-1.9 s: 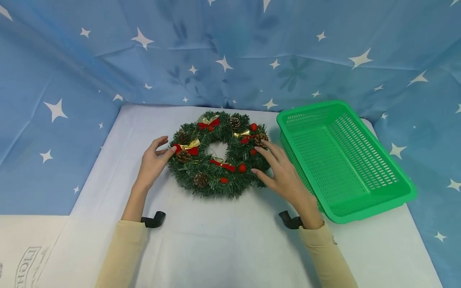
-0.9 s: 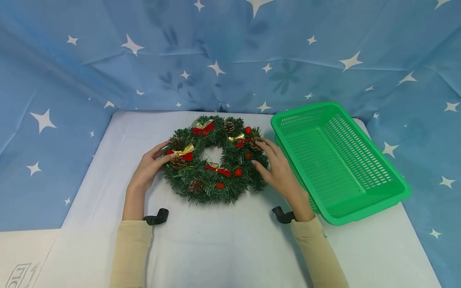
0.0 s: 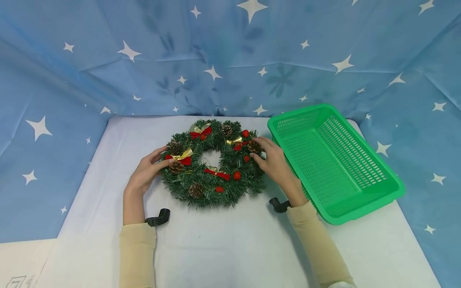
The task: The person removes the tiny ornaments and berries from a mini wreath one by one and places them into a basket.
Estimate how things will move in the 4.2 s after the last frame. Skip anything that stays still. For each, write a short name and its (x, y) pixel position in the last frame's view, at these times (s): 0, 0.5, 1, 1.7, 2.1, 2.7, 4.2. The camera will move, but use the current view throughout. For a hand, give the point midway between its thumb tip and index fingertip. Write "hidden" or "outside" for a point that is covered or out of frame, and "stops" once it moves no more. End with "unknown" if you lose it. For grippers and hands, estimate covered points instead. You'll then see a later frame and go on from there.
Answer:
small brown pine cone: (254, 147) (255, 147) (257, 146) (264, 146) (271, 145) (283, 141) (293, 134)
right hand: (255, 146) (256, 146) (259, 146) (266, 146) (273, 145) (284, 141) (295, 135)

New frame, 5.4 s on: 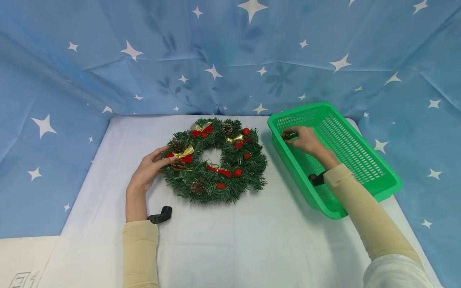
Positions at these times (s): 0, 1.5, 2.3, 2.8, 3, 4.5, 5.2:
right hand: (288, 137) (292, 137) (294, 132) (291, 131) (290, 131) (277, 138) (260, 146)

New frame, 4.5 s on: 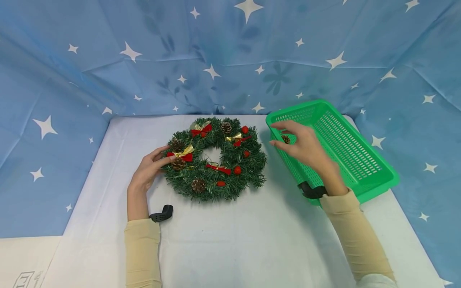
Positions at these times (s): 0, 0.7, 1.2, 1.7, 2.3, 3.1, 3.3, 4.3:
right hand: (275, 135) (259, 143) (240, 155) (226, 166) (217, 174) (207, 184) (204, 186) (197, 191)

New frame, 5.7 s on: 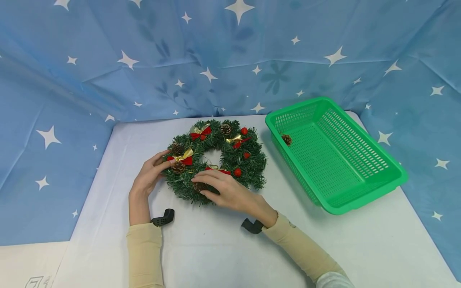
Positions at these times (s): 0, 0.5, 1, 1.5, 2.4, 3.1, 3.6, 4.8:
small brown pine cone: (200, 186) (205, 179) (213, 170) (221, 163) (235, 152) (256, 148) (268, 147) (294, 132)
right hand: (199, 188) (205, 180) (214, 170) (221, 164) (233, 154) (256, 149) (267, 148) (296, 133)

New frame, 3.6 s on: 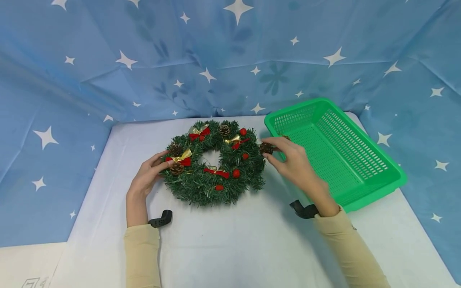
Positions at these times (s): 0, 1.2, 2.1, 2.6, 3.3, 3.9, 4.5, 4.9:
small brown pine cone: (267, 148) (293, 133) (297, 130) (296, 130) (292, 130) (292, 130) (291, 131) (290, 136)
right hand: (266, 149) (295, 134) (298, 128) stops

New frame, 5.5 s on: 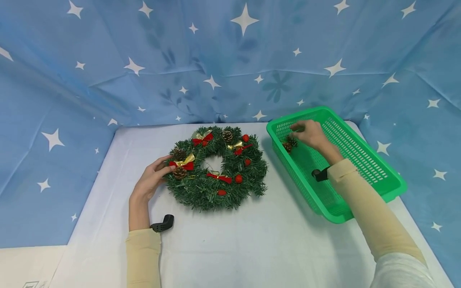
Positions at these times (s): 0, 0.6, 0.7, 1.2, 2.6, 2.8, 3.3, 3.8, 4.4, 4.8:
right hand: (295, 131) (291, 126) (289, 125) (282, 123) (258, 122) (254, 122) (245, 126) (238, 129) (230, 133) (228, 135)

